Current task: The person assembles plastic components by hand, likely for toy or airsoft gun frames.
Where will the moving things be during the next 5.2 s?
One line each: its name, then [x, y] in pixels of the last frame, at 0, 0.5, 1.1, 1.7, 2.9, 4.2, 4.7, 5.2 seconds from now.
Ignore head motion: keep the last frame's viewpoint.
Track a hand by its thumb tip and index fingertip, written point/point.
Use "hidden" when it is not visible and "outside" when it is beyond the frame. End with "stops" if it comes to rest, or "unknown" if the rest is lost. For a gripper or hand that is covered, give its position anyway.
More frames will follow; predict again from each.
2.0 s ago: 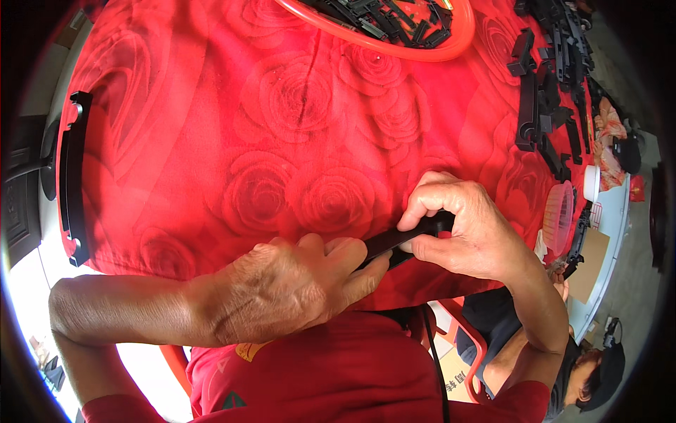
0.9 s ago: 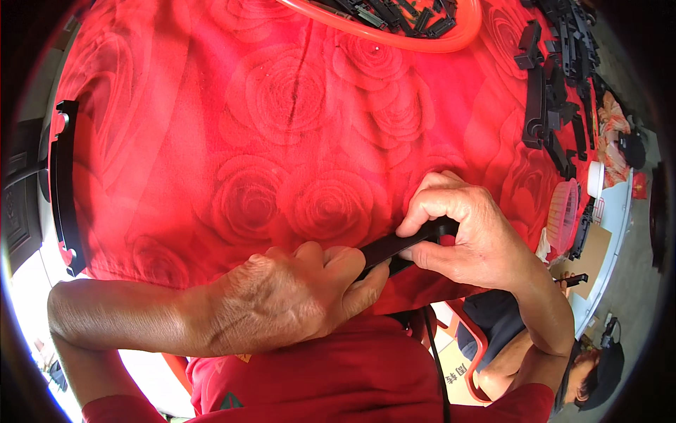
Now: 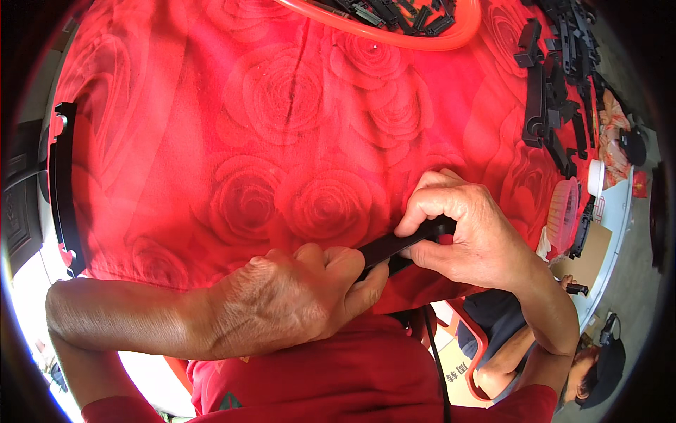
long black plastic frame: [373, 252] [372, 253] [366, 253] [363, 276] [364, 323] [399, 257] [370, 275] [363, 268]
left hand: [321, 286]/[376, 265] [324, 291]/[374, 268] [321, 294]/[369, 267] [349, 341]/[370, 299] [348, 335]/[344, 313] [362, 278]/[342, 264] [361, 318]/[351, 267] [315, 289]/[312, 268]
right hand: [416, 248]/[416, 234] [418, 252]/[411, 236] [407, 250]/[406, 238] [420, 266]/[416, 261] [418, 336]/[420, 326] [407, 257]/[408, 252] [410, 285]/[407, 279] [377, 295]/[389, 266]

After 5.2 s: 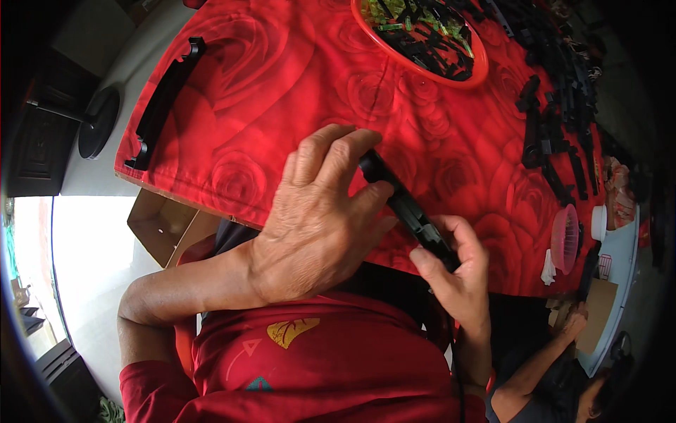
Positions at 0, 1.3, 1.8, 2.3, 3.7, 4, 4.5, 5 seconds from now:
long black plastic frame: [410, 211] [388, 206] [383, 208] [406, 245] [426, 238] [440, 241] [432, 201] [432, 204]
left hand: [373, 222]/[378, 195] [369, 224]/[369, 201] [368, 228]/[368, 204] [384, 257]/[391, 236] [406, 252]/[410, 234] [426, 260]/[435, 241] [419, 222]/[421, 202] [418, 222]/[422, 207]
right hand: [417, 243]/[425, 227] [404, 248]/[396, 218] [403, 245]/[395, 220] [446, 246]/[474, 187] [509, 192]/[488, 170] [515, 171]/[491, 150] [457, 215]/[452, 192] [459, 215]/[450, 203]

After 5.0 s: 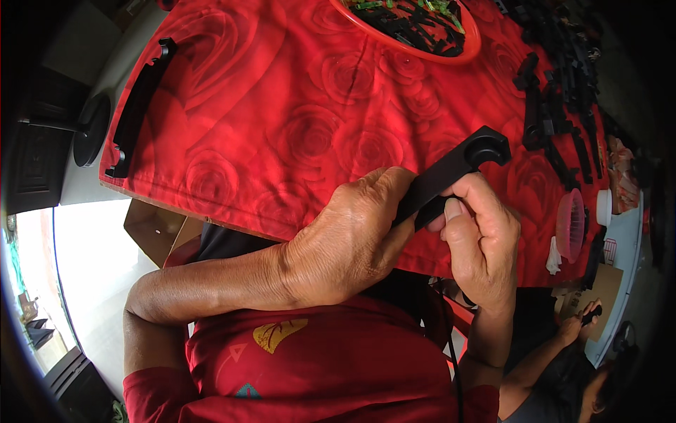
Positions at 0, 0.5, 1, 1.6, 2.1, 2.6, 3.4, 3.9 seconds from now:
long black plastic frame: [420, 192] [419, 191] [416, 191] [420, 199] [414, 198] [412, 205] [419, 208] [403, 208]
left hand: [405, 214]/[410, 197] [408, 213]/[409, 196] [406, 209]/[405, 194] [409, 213]/[405, 199] [402, 215]/[390, 208] [396, 224]/[390, 216] [397, 232]/[394, 216] [388, 230]/[382, 212]
right hand: [452, 204]/[440, 192] [446, 205]/[439, 191] [440, 201]/[434, 190] [474, 193]/[469, 146] [443, 197]/[448, 188] [439, 209]/[441, 200] [444, 214]/[447, 202] [437, 215]/[429, 201]

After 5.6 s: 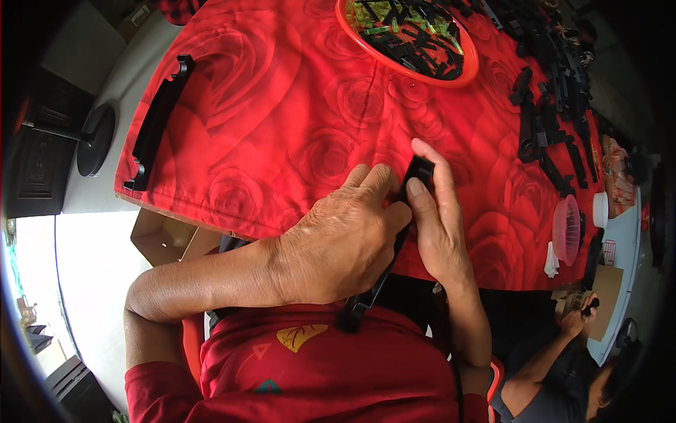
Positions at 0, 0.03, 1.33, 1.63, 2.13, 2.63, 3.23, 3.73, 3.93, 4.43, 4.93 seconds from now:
long black plastic frame: [395, 243] [395, 244] [393, 259] [391, 252] [398, 246] [413, 237] [417, 228] [414, 225] [414, 223] [420, 233] [413, 239]
left hand: [384, 242]/[393, 229] [384, 242]/[393, 231] [380, 269]/[392, 252] [381, 259]/[395, 217] [388, 269]/[380, 254] [402, 257]/[386, 236] [405, 242]/[395, 227] [398, 242]/[391, 226] [396, 240]/[390, 224] [389, 252]/[383, 237] [387, 257]/[384, 238]
right hand: [412, 183]/[416, 144] [411, 182]/[416, 143] [409, 201]/[417, 148] [407, 201]/[416, 148] [445, 208]/[455, 149] [449, 230]/[491, 152] [465, 233]/[449, 191] [448, 232]/[444, 219] [445, 230]/[442, 220] [443, 245]/[438, 232] [431, 252]/[419, 237]

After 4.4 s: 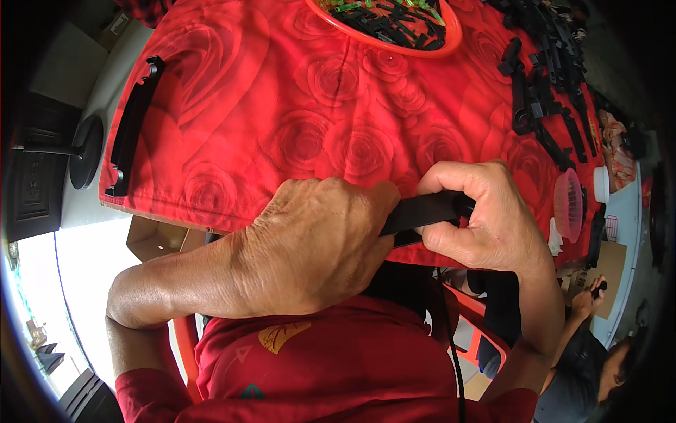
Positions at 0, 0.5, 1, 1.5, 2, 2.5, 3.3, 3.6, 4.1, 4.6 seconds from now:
long black plastic frame: [399, 217] [393, 222] [391, 226] [393, 235] [390, 234] [382, 169] [392, 147] stops
red rose-patterned tablecloth: [336, 90] [336, 90] [336, 90] [336, 90] [336, 90] [336, 90] [320, 86] [311, 90] [335, 98] [350, 94]
left hand: [372, 239]/[364, 223] [372, 244]/[368, 224] [367, 244]/[360, 227] [367, 255]/[359, 237] [373, 247]/[365, 230] [368, 163]/[359, 142] [301, 219]/[297, 189] [239, 180]/[236, 159] [227, 141]/[215, 122] [225, 151]/[214, 130]
right hand: [432, 228]/[426, 215] [420, 237]/[406, 221] [414, 239]/[398, 223] [408, 249]/[401, 233] [410, 245]/[398, 233] [410, 196]/[415, 154] [361, 236]/[360, 210] [375, 213]/[379, 193] [284, 194]/[258, 150] [296, 172]/[279, 145]

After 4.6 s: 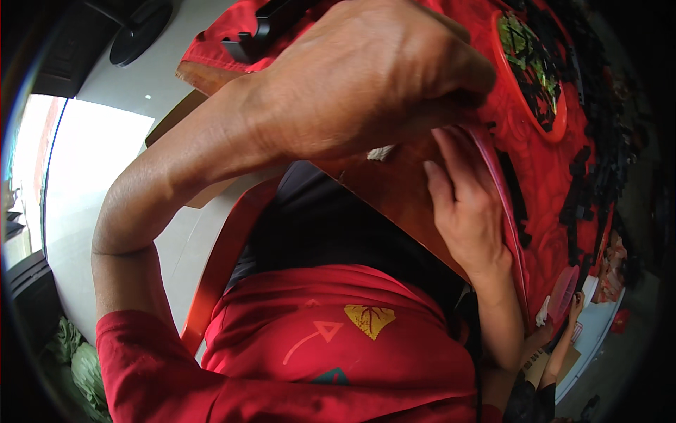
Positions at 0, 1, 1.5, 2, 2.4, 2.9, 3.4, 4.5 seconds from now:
red rose-patterned tablecloth: [507, 132] [521, 114] stops
small gray rubber finger cot: [379, 153] [492, 256] [484, 248] [486, 238] [476, 240] [476, 238] [485, 236] [481, 245]
left hand: [462, 121]/[468, 98] [495, 266]/[502, 253] [498, 250]/[520, 245] [491, 249]/[495, 240] [486, 250]/[481, 241] [485, 251]/[489, 246] [499, 257]/[505, 246] [494, 271]/[487, 266]
right hand: [440, 163]/[439, 132] [510, 265]/[525, 254] [493, 257]/[505, 253] [499, 249]/[502, 247] [493, 247]/[501, 240] [479, 247]/[491, 241] [475, 237]/[495, 214] [495, 241]/[495, 223]

